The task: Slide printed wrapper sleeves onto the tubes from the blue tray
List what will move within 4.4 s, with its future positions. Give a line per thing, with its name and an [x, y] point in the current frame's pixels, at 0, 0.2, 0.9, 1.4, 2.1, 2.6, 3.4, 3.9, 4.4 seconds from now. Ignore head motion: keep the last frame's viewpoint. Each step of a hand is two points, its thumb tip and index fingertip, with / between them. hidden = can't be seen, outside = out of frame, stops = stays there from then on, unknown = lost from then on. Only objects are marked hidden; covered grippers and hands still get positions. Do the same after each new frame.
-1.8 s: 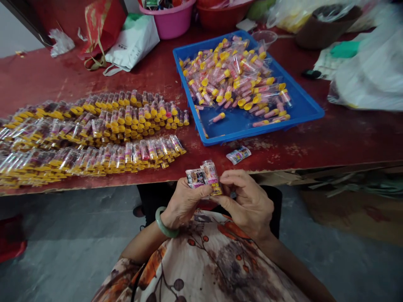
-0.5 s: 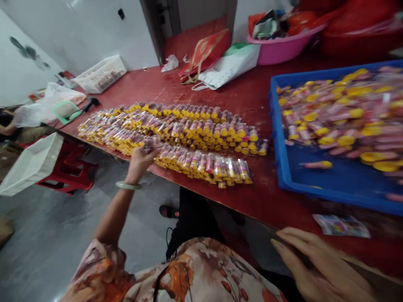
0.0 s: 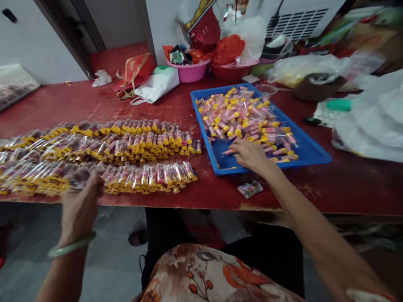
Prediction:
stack of printed wrapper sleeves: [136, 189] [156, 191] [196, 187] [214, 189] [208, 190] [211, 192] [209, 193] [208, 193] [217, 200]
pink tube with yellow cap: [229, 152] [231, 154] [240, 145] [237, 223] [252, 221] [253, 221] [250, 220] [239, 214] [236, 209]
right hand: [236, 152]/[229, 152] [231, 152]/[230, 152] [240, 148]/[237, 147] [229, 205]/[229, 210] [257, 226]/[255, 218] [252, 226]/[259, 219] [251, 222]/[256, 220] [239, 225]/[245, 217] [248, 225]/[245, 216]

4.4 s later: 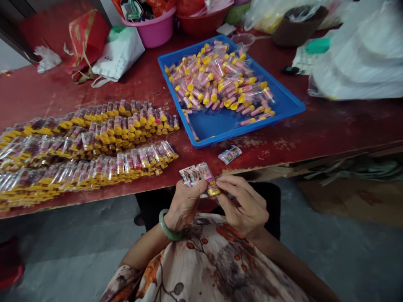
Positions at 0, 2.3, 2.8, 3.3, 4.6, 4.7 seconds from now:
stack of printed wrapper sleeves: [190, 175] hidden hidden [142, 168] [182, 172] [182, 172]
pink tube with yellow cap: hidden hidden hidden [209, 100] [235, 184] [231, 190]
right hand: [221, 191]/[216, 184] [204, 198]/[201, 200] [205, 110]/[205, 114] [205, 100]/[204, 100] [236, 181]/[226, 175] [234, 189]/[227, 181]

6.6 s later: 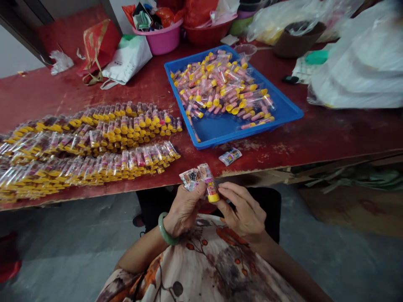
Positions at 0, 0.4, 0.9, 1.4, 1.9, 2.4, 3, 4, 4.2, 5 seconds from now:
stack of printed wrapper sleeves: [190, 178] [194, 180] [193, 180] [191, 181] [167, 191] [100, 191] [85, 199] [125, 178] [142, 173] [171, 160]
pink tube with yellow cap: [209, 184] [212, 180] [211, 180] [208, 180] [183, 186] [116, 172] [92, 133] hidden hidden hidden
left hand: [207, 182]/[208, 182] [212, 185]/[212, 184] [211, 185]/[213, 182] [209, 187]/[211, 183] [182, 194]/[186, 196] [104, 182]/[121, 183] [87, 190]/[103, 187] [129, 172]/[140, 170] [154, 169]/[158, 167] [183, 155]/[179, 152]
right hand: [219, 199]/[217, 189] [221, 194]/[219, 189] [222, 194]/[219, 188] [217, 195]/[213, 190] [187, 190]/[189, 176] [108, 168]/[113, 156] [86, 135]/[94, 132] [136, 165]/[140, 163] [154, 164]/[156, 165] unknown

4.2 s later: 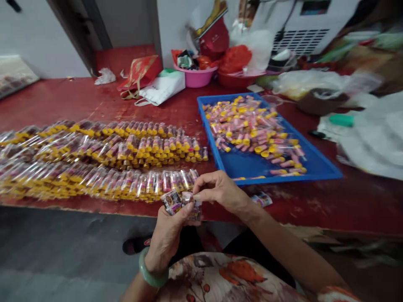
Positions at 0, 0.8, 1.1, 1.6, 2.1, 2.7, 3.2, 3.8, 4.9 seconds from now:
stack of printed wrapper sleeves: [178, 203] [209, 195] [223, 190] [239, 199] [228, 197] [225, 198] [228, 199] [243, 211] [216, 209]
pink tube with yellow cap: hidden hidden [281, 196] [266, 197] [269, 239] [262, 231] [259, 222] [268, 224] [240, 214]
left hand: [193, 203]/[193, 199] [226, 195]/[218, 188] [244, 194]/[236, 188] [263, 210]/[255, 200] [249, 199]/[238, 196] [250, 200]/[240, 198] [257, 210]/[249, 205] [282, 229]/[269, 217] [242, 214]/[245, 218]

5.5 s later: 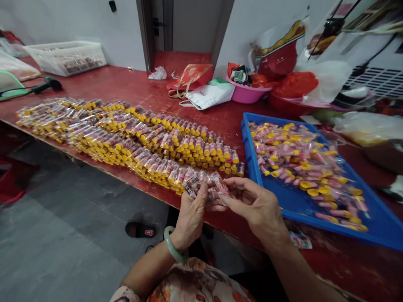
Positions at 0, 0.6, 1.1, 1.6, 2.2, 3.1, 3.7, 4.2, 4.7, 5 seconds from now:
stack of printed wrapper sleeves: [195, 184] [190, 192] [218, 199] [245, 206] [262, 201] [269, 208] [260, 208] [261, 211] [266, 211] [279, 222]
pink tube with yellow cap: [220, 187] [208, 141] hidden hidden hidden hidden hidden hidden hidden hidden
pink tube with yellow cap: hidden hidden hidden hidden [286, 241] [343, 268] [326, 262] [330, 264] [300, 244] [308, 243]
left hand: [211, 182]/[216, 185] [205, 192]/[209, 204] [235, 206]/[234, 210] [268, 215]/[253, 210] [293, 217]/[277, 211] [302, 222]/[285, 222] [290, 219]/[274, 222] [290, 222]/[275, 224] [295, 230]/[287, 227] [314, 251]/[298, 240]
right hand: [222, 195]/[223, 185] [204, 137]/[210, 141] [280, 172]/[275, 168] [279, 173]/[280, 165] [279, 226]/[273, 229] [341, 273]/[350, 266] [320, 268]/[340, 263] [324, 272]/[345, 268] [312, 272]/[312, 250] [319, 267]/[330, 256]

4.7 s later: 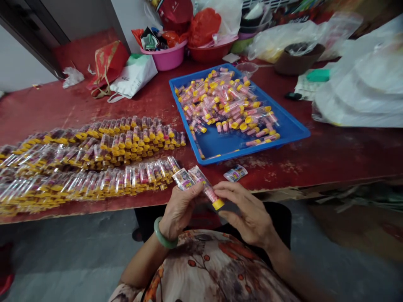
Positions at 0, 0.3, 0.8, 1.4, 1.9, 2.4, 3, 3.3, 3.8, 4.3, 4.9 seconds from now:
stack of printed wrapper sleeves: [183, 179] [192, 183] [195, 184] [196, 186] [190, 186] [152, 187] [119, 205] [136, 201] [164, 186] [184, 180] [185, 180]
pink tube with yellow cap: [209, 191] [212, 188] [214, 188] [216, 188] [209, 187] [178, 183] [101, 141] hidden hidden hidden hidden
pink tube with yellow cap: hidden hidden hidden hidden hidden hidden hidden hidden [204, 123] [222, 174] [221, 177]
left hand: [203, 183]/[204, 180] [213, 193]/[212, 187] [220, 196]/[217, 189] [220, 197]/[218, 188] [214, 194]/[213, 189] [158, 183]/[177, 187] [124, 200]/[138, 198] [142, 196]/[153, 197] [177, 187]/[177, 186] [202, 185]/[196, 179] [203, 186]/[198, 180]
right hand: [219, 209]/[213, 193] [223, 202]/[220, 192] [229, 201]/[223, 195] [226, 202]/[224, 197] [224, 202]/[218, 197] [173, 179]/[176, 166] [93, 126]/[107, 137] [160, 118]/[163, 121] [199, 124]/[204, 126] [207, 177]/[212, 179] [202, 180]/[207, 177]

